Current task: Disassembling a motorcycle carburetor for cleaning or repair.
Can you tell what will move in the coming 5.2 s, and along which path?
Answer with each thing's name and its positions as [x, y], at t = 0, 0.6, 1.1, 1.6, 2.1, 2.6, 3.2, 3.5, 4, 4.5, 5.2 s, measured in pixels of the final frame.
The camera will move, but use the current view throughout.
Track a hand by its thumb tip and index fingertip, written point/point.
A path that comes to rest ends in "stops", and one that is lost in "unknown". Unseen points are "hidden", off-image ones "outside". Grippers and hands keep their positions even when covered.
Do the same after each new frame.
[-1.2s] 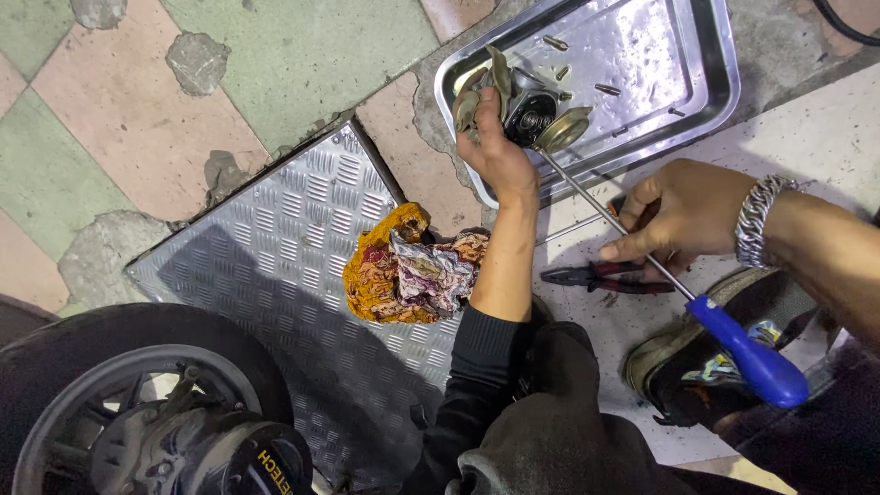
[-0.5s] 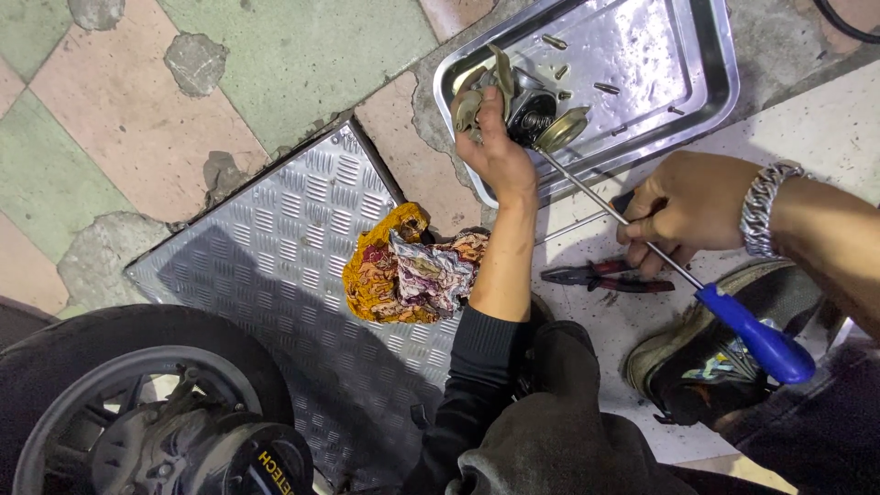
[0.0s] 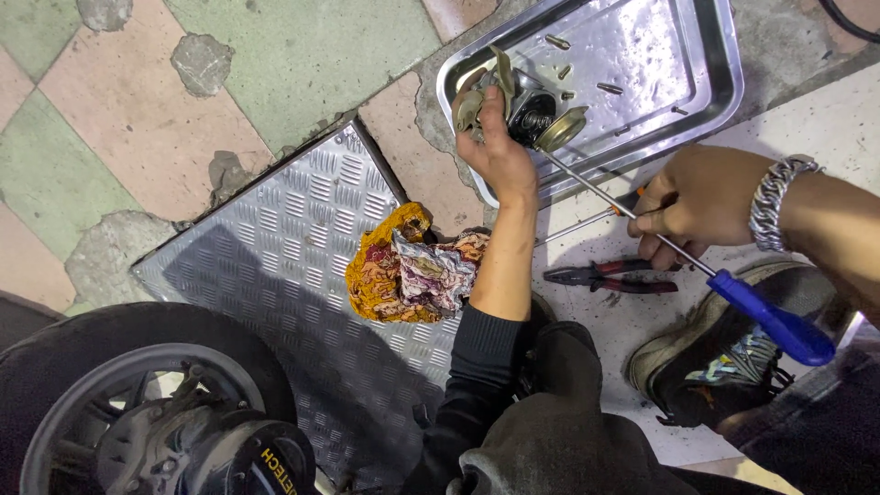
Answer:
metal carburetor body: [506, 99] [503, 101] [487, 106] [496, 107] [504, 105] [506, 105] [509, 107] [509, 107] [508, 112] [500, 127] [514, 138]
blue-handled screwdriver: [712, 275] [666, 205] [646, 263] [658, 221] stops
round brass carburetor cap: [561, 129] [534, 134] [509, 138] stops
black diaphragm slide with needle: [531, 117] [527, 114] [516, 118] [534, 121] [527, 123] [535, 120] [538, 120] [538, 123] [563, 123] [616, 136] [638, 99]
long coil spring: hidden hidden hidden [564, 153] [619, 109] [685, 56] stops
left hand: [487, 105]/[477, 88] [484, 99]/[477, 85] [485, 94]/[471, 77] [506, 103]/[480, 77] [488, 105]/[501, 96] [495, 107]/[493, 93] [495, 102]/[490, 88] [492, 106]/[490, 91] [475, 101]/[478, 93] [446, 117]/[468, 97] [456, 136]/[487, 113]
right hand: [638, 230]/[646, 243] [633, 209]/[670, 244] [620, 263]/[626, 260] [561, 152]/[569, 134] [568, 185]/[602, 206] [548, 199]/[540, 120] [547, 170]/[551, 124] [540, 156]/[548, 134] [560, 142]/[572, 136] [647, 148]/[633, 144] [663, 99]/[658, 102]

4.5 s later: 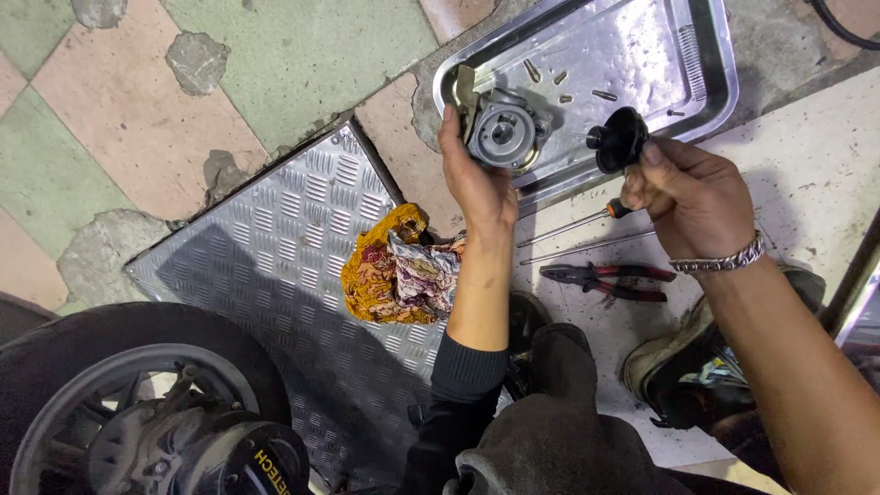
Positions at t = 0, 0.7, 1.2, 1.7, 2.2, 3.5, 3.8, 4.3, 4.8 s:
metal carburetor body: [503, 129] [517, 141] [518, 145] [526, 154] [531, 156] [598, 178] [600, 176] [597, 184] [605, 192]
black diaphragm slide with needle: [619, 140] [640, 103] [635, 104] [629, 108] [636, 112] [638, 104] stops
left hand: [449, 119]/[471, 99] [460, 138]/[491, 116] [460, 146]/[482, 120] [464, 146]/[499, 115] [470, 150]/[500, 120] [564, 223]/[530, 154] [563, 213]/[529, 146] [553, 217]/[533, 149] [565, 223]/[541, 149]
right hand: [650, 153]/[636, 148] [665, 103]/[660, 107] [663, 104]/[656, 109] [656, 105]/[650, 114] [666, 110]/[667, 115] [639, 234]/[611, 131] [623, 250]/[612, 132] [611, 261]/[619, 148] [609, 262]/[642, 165]

